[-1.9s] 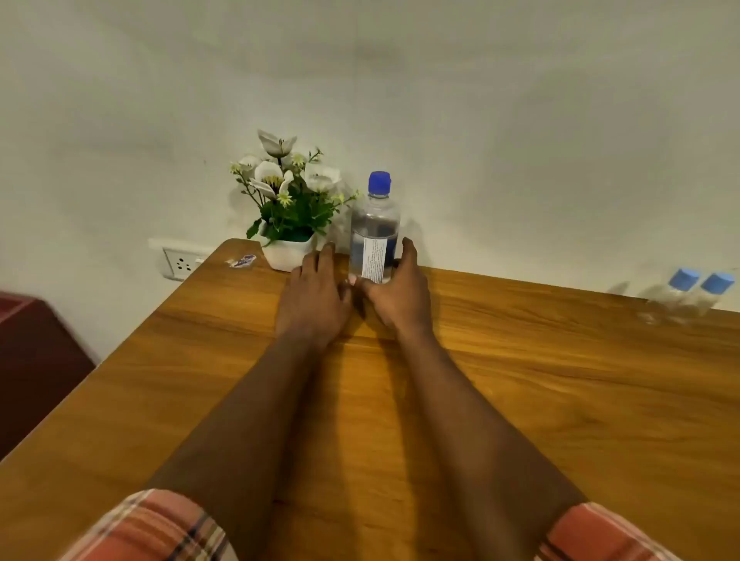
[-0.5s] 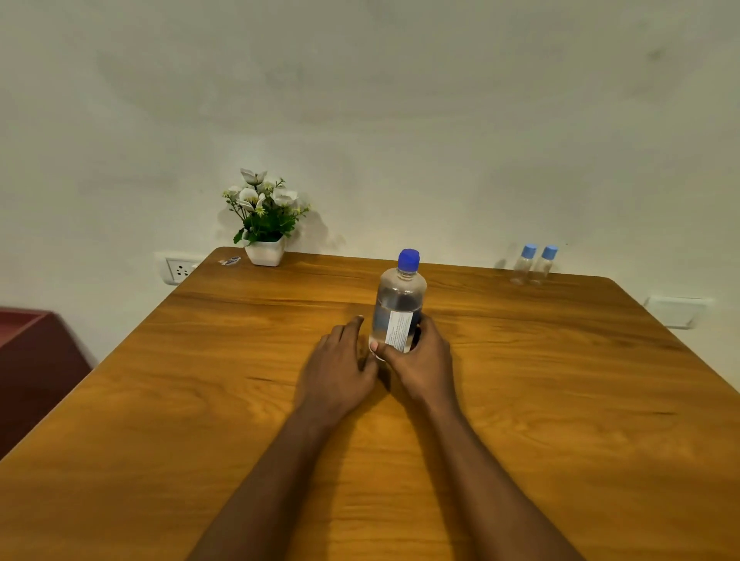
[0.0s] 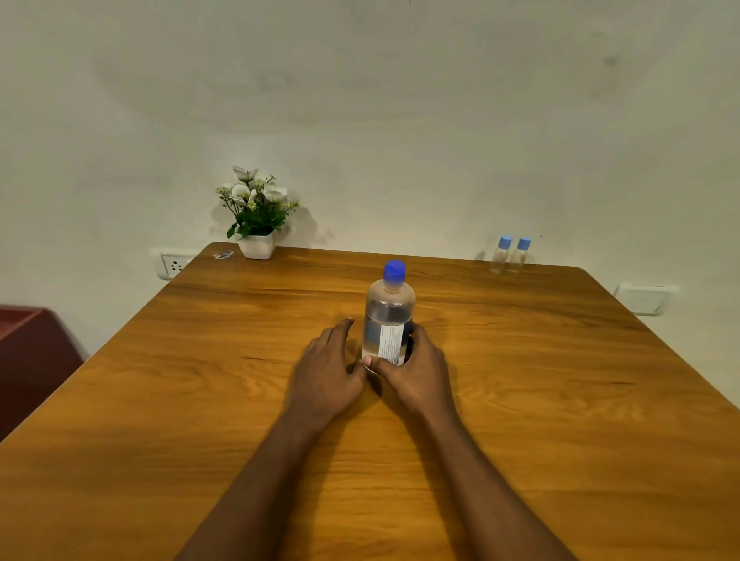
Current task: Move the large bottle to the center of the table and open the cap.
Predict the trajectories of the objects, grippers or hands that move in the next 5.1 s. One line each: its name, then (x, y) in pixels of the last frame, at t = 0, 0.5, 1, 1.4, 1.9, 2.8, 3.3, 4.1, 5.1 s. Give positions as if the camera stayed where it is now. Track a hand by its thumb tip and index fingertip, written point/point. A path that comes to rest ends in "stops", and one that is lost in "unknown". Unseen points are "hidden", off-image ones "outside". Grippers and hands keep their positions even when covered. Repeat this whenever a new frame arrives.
large clear bottle with label: (388, 320) (388, 326) (386, 325) (387, 325) (388, 325) (387, 325) (383, 322) (345, 307) (345, 307)
dark blue cap: (394, 272) (394, 273) (393, 277) (393, 278) (394, 274) (397, 278) (405, 269) (379, 331) (377, 337)
left hand: (368, 354)/(348, 309) (379, 358)/(354, 306) (407, 357)/(361, 312) (400, 352)/(361, 311) (401, 353)/(361, 311) (400, 352)/(362, 310) (397, 350)/(360, 311) (360, 331)/(329, 301) (380, 370)/(371, 340)
right hand: (363, 358)/(392, 324) (390, 345)/(421, 306) (366, 262)/(389, 251) (385, 271)/(385, 257) (364, 256)/(396, 251) (382, 276)/(391, 269) (401, 279)/(384, 254) (375, 336)/(387, 306) (413, 357)/(436, 318)

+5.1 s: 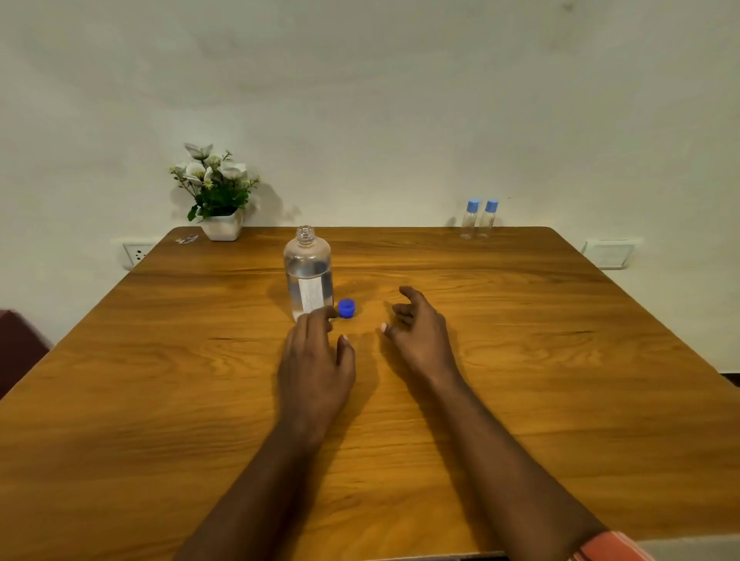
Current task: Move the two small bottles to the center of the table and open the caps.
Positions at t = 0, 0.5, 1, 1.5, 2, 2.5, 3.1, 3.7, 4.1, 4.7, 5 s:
small clear bottle: (468, 224) (468, 224) (468, 224) (464, 221) (459, 250) (435, 303) (392, 319) (400, 329) stops
light blue cap: (473, 206) (473, 206) (473, 206) (467, 205) (462, 232) (439, 277) (417, 304) (425, 321) stops
left hand: (344, 338)/(334, 310) (433, 300)/(426, 274) (436, 251)/(429, 240) (438, 240)/(431, 230) (441, 260)/(436, 254) (424, 317)/(421, 307) (388, 332)/(379, 305) (392, 337)/(386, 310) stops
right hand: (380, 325)/(402, 284) (464, 285)/(476, 268) (459, 237)/(468, 232) (458, 223)/(465, 227) (449, 256)/(455, 261) (426, 304)/(434, 313) (424, 296)/(414, 308) (426, 321)/(420, 309) (432, 305)/(428, 317) (430, 321)/(427, 307) (433, 298)/(431, 326)

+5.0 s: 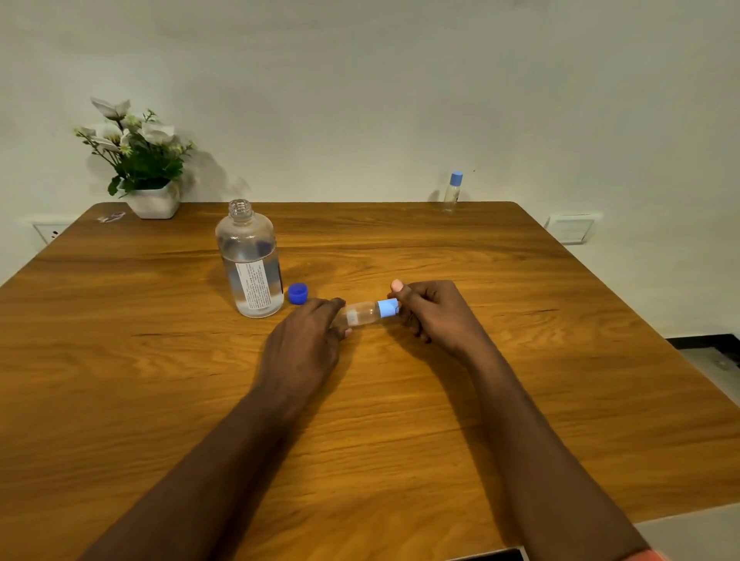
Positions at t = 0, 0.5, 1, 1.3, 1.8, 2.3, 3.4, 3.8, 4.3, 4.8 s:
small clear bottle: (361, 315) (362, 311) (361, 297) (358, 280) (355, 286) stops
light blue cap: (388, 308) (394, 301) (389, 287) (388, 285) (380, 294) stops
small clear bottle with sticker: (451, 198) (451, 198) (451, 198) (451, 198) (451, 198) (451, 198) (451, 198) (451, 198) (457, 202) (469, 252)
light blue cap: (456, 178) (456, 178) (456, 178) (456, 178) (456, 178) (456, 178) (456, 178) (456, 178) (463, 181) (480, 227)
left hand: (349, 323)/(344, 289) (351, 323)/(344, 294) (364, 310)/(350, 286) (366, 288)/(346, 269) (362, 296)/(344, 277) (355, 307)/(338, 286) (453, 249)/(447, 234) (439, 215)/(427, 207) (446, 217)/(437, 208) (452, 268)/(443, 256)
right hand: (394, 281)/(392, 311) (396, 314)/(395, 290) (385, 300)/(387, 275) (383, 294)/(392, 271) (374, 303)/(388, 265) (371, 311)/(395, 267) (467, 240)/(480, 224) (448, 209)/(467, 193) (449, 212)/(456, 207) (456, 264)/(463, 256)

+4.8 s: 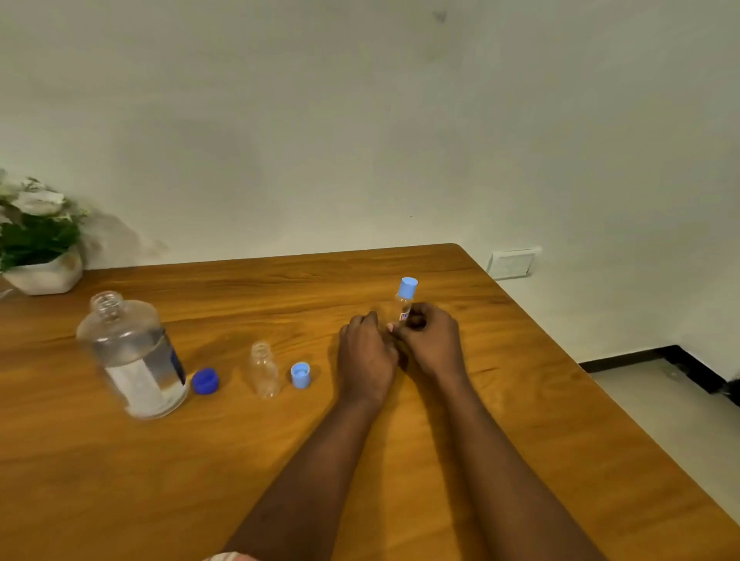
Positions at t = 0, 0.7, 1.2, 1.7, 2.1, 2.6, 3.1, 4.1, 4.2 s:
small clear bottle with sticker: (401, 312) (322, 405) (321, 410) (318, 413) (315, 412) (316, 416) (317, 420) (321, 422) (323, 423)
light blue cap: (407, 288) (355, 384) (350, 395) (346, 398) (347, 397) (351, 404) (354, 413) (363, 403) (364, 398)
left hand: (385, 331)/(376, 316) (317, 424)/(308, 382) (307, 426)/(305, 383) (303, 426)/(305, 390) (300, 423)/(302, 384) (301, 426)/(305, 387) (299, 429)/(306, 388) (310, 435)/(309, 400) (315, 442)/(312, 407)
right hand: (390, 325)/(397, 316) (364, 376)/(356, 376) (357, 371)/(353, 396) (354, 378)/(344, 389) (362, 363)/(355, 371) (363, 372)/(360, 380) (359, 378)/(359, 398) (365, 414)/(359, 384) (367, 411)/(365, 382)

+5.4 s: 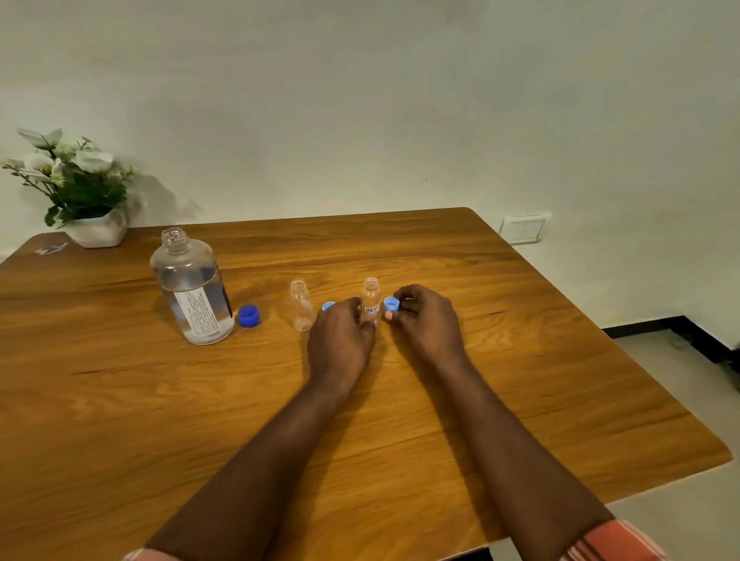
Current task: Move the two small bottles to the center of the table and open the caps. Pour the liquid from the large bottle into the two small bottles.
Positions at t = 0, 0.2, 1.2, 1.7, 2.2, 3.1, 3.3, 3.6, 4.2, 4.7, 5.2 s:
large clear bottle with label: (192, 289) (192, 289) (192, 289) (192, 285) (195, 293) (365, 327) (393, 324) (391, 321) (397, 327) (387, 330) (389, 324)
small clear bottle: (302, 304) (302, 304) (302, 304) (302, 304) (302, 304) (302, 304) (302, 304) (304, 305) (308, 340) (310, 344) (307, 349)
left hand: (374, 316)/(369, 307) (376, 318)/(370, 308) (228, 376)/(220, 351) (158, 353)/(151, 333) (161, 354)/(152, 332) (287, 336)/(268, 311) (300, 323)/(271, 296) (314, 315)/(290, 293) (310, 358)/(309, 323) (313, 362)/(314, 326) (312, 363)/(316, 327)
right hand: (387, 312)/(394, 294) (385, 317)/(398, 288) (262, 371)/(263, 342) (164, 324)/(230, 262) (158, 322)/(216, 259) (332, 350)/(381, 288) (360, 344)/(409, 285) (360, 341)/(410, 281) (385, 360)/(408, 282) (388, 364)/(391, 287) (399, 355)/(388, 281)

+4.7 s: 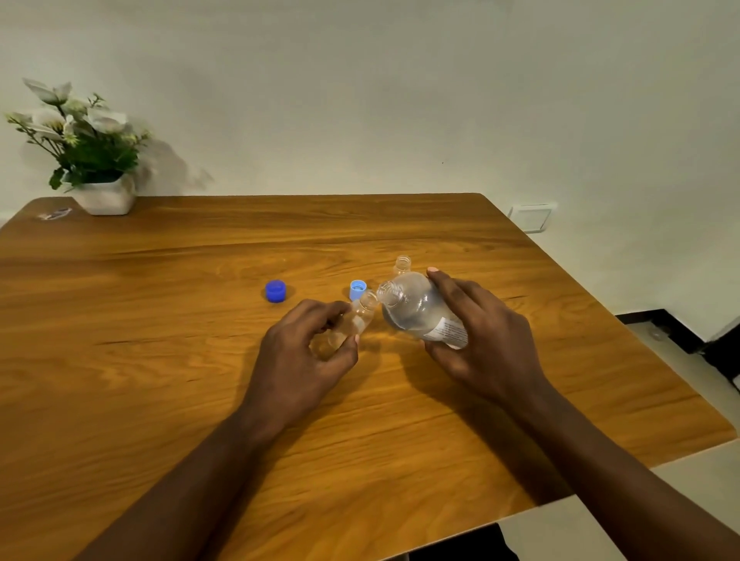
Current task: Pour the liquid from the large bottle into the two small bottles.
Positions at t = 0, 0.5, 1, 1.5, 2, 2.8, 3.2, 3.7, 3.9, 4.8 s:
large clear bottle with label: (425, 309) (428, 303) (430, 301) (430, 298) (431, 295) stops
right hand: (424, 342)/(432, 266) (435, 334)/(430, 260) (444, 329)/(431, 258) (442, 320)/(431, 255) (446, 319)/(431, 252) (448, 313)/(429, 249) stops

